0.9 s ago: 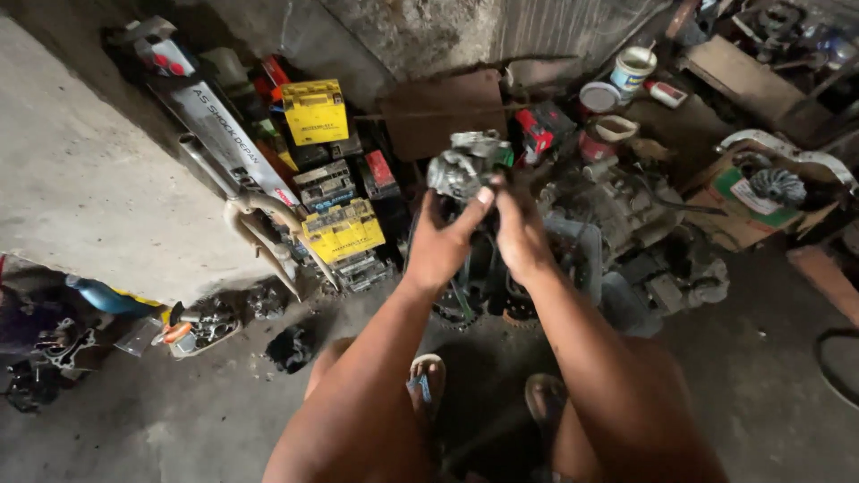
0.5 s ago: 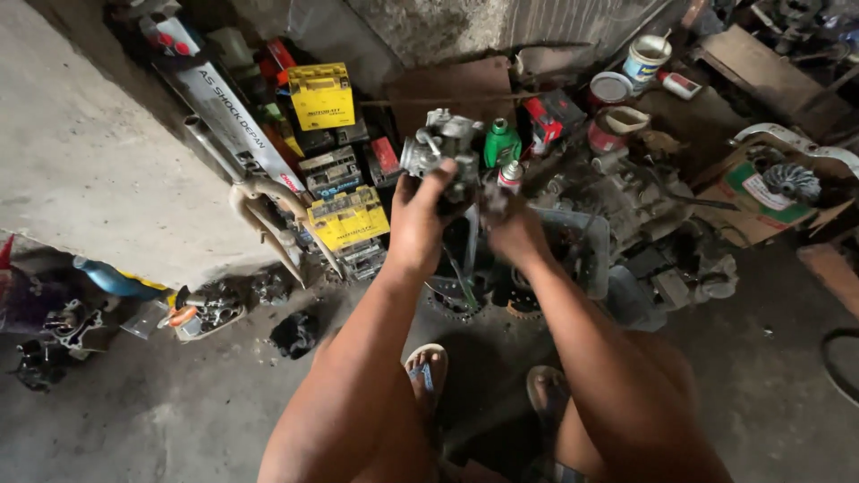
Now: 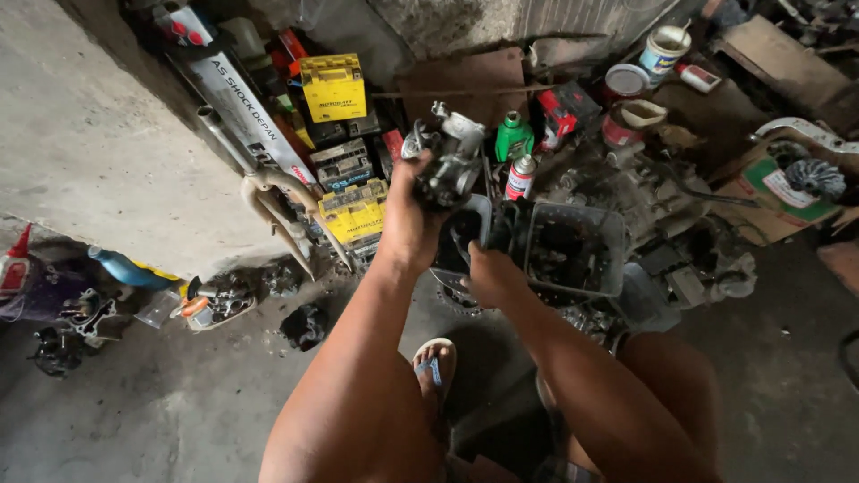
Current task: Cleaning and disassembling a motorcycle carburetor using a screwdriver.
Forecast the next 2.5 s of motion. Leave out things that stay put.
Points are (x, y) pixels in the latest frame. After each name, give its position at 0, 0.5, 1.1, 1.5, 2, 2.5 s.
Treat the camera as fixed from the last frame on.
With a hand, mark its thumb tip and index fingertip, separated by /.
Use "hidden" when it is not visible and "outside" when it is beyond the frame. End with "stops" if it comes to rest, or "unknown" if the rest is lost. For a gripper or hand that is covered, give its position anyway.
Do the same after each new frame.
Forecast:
cleaning toothbrush: (466, 259) (468, 241) (468, 242) (483, 224) (552, 173) (518, 156)
left hand: (426, 152)/(439, 153) (408, 128)/(441, 133) (413, 138)/(409, 138) (435, 136)/(407, 148) (436, 143)/(410, 138) (470, 161)/(419, 131)
right hand: (464, 276)/(474, 262) (472, 247)/(488, 247) (483, 244)/(492, 257) (491, 238)/(500, 246) (552, 187)/(556, 175) (533, 183)/(537, 168)

